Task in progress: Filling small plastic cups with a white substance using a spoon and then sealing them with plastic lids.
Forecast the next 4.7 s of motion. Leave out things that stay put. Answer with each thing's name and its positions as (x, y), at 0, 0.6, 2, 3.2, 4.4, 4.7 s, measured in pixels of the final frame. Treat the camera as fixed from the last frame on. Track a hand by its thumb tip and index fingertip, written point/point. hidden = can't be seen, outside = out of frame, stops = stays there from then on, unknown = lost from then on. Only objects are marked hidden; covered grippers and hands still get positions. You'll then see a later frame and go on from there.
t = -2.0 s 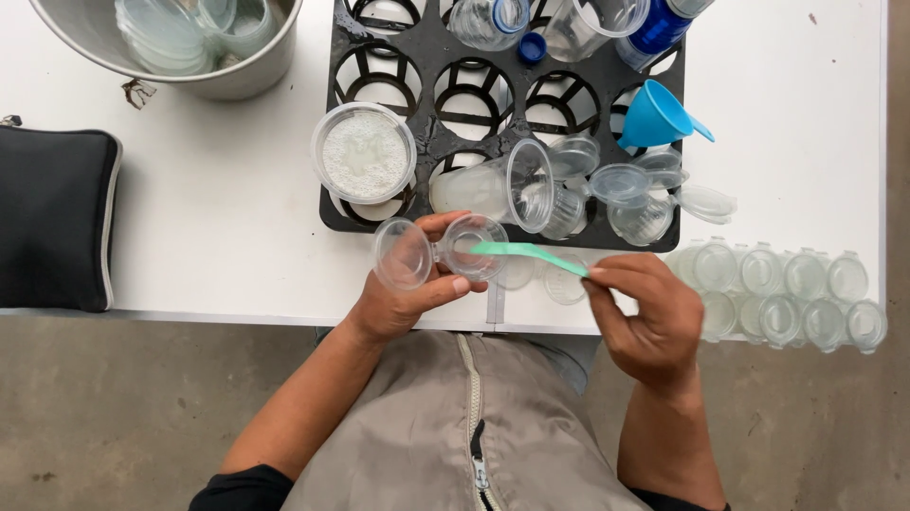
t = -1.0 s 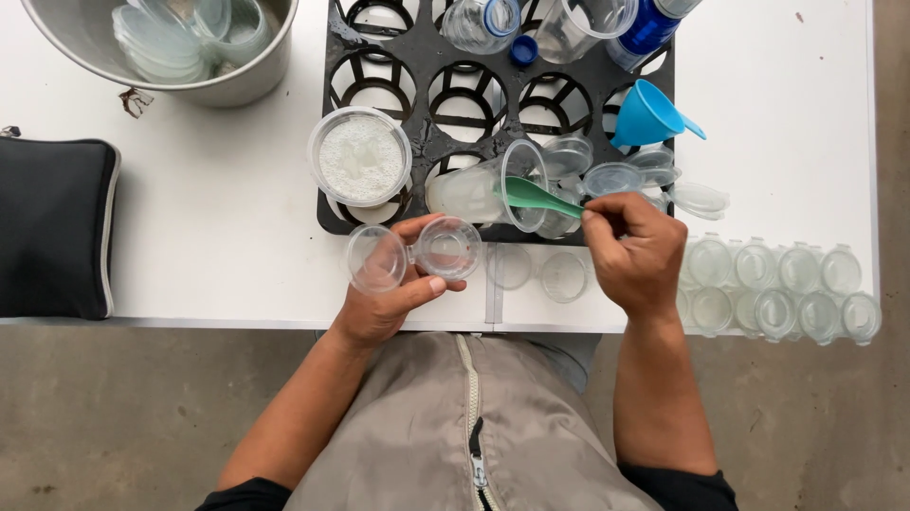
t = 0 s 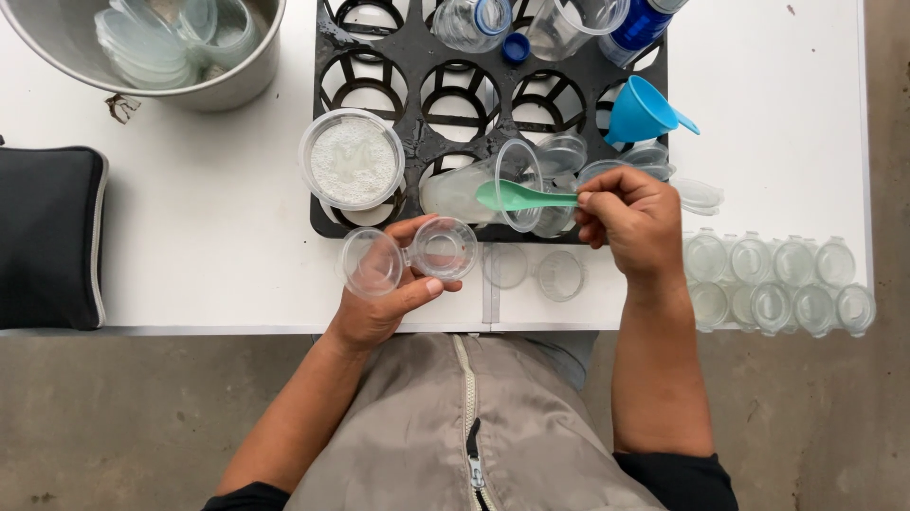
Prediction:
green plastic spoon: (526, 197) (563, 218) (534, 249) (522, 251) (520, 193) (510, 194)
small clear cup with hinged lid: (412, 254) (442, 252) (437, 252) (437, 254) (416, 257) (411, 255)
left hand: (440, 285)/(432, 212) (468, 285)/(466, 220) (464, 284)/(460, 214) (463, 288)/(460, 217) (443, 288)/(435, 219) (439, 287)/(431, 218)
right hand: (587, 197)/(581, 193) (638, 222)/(631, 213) (587, 279)/(593, 279) (573, 277)/(577, 280) (574, 201)/(565, 204) (563, 198)/(553, 201)

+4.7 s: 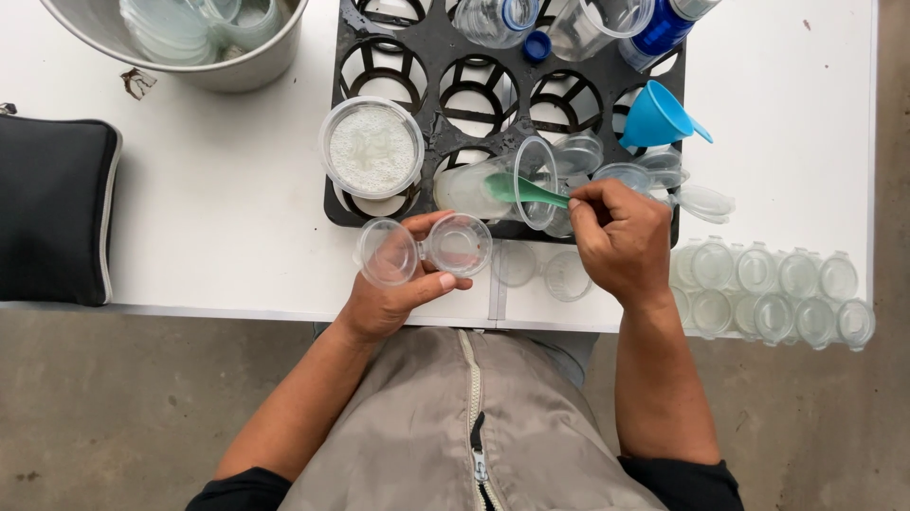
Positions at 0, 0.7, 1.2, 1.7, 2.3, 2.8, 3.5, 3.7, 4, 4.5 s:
green plastic spoon: (528, 192) (544, 191) (579, 190) (554, 231) (533, 238) (529, 243) (539, 242) (538, 242) (532, 240) (541, 241)
small clear cup with hinged lid: (427, 247) (432, 245) (448, 241) stops
left hand: (454, 280)/(448, 211) (459, 279)/(453, 207) (474, 274)/(471, 202) (484, 275)/(480, 202) (479, 273)/(476, 201) stops
right hand: (580, 198)/(570, 201) (604, 196)/(597, 193) (647, 198)/(641, 194) (625, 234)/(620, 228) (599, 250)/(593, 248) (586, 268)/(588, 268) (595, 271)/(601, 271) (593, 273)/(599, 270) (585, 271)/(589, 269) (588, 275)/(600, 272)

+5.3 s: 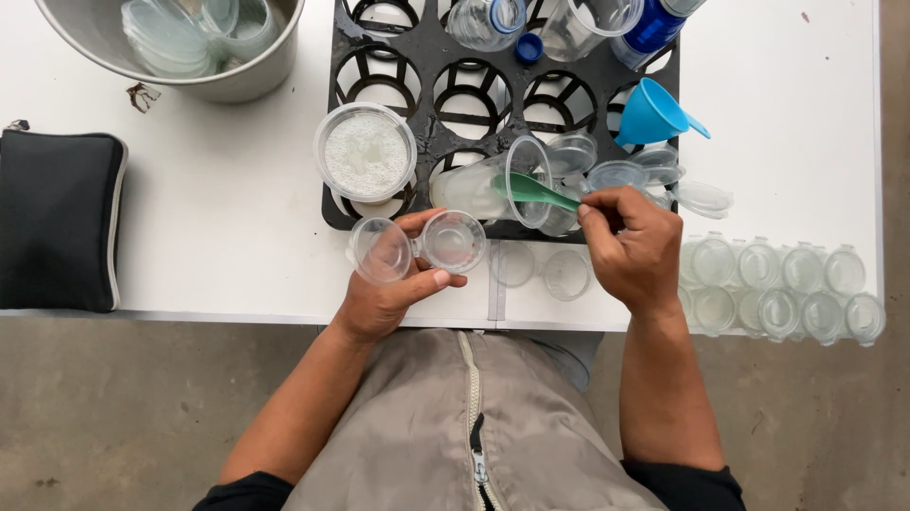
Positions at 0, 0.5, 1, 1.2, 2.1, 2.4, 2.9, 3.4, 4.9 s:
green plastic spoon: (537, 192) (517, 192) (523, 193) (540, 191) (526, 232) (519, 231) (540, 228) (553, 231) (520, 267)
small clear cup with hinged lid: (421, 246) (416, 242) (419, 243) (425, 240) (446, 236) (445, 237) (442, 234) (440, 231) (440, 252)
left hand: (447, 276)/(440, 210) (444, 273)/(435, 206) (446, 273)/(439, 206) (450, 272)/(442, 205) (472, 269)/(468, 199) (470, 268)/(465, 199) (471, 271)/(466, 197) (469, 272)/(463, 191) (469, 297)/(462, 217)
right hand: (588, 205)/(583, 205) (568, 194)/(560, 196) (577, 196)/(573, 195) (598, 193)/(593, 188) (592, 236)/(588, 234) (580, 245)/(578, 242) (601, 261)/(605, 258) (616, 274)/(628, 273) (583, 292)/(588, 298)

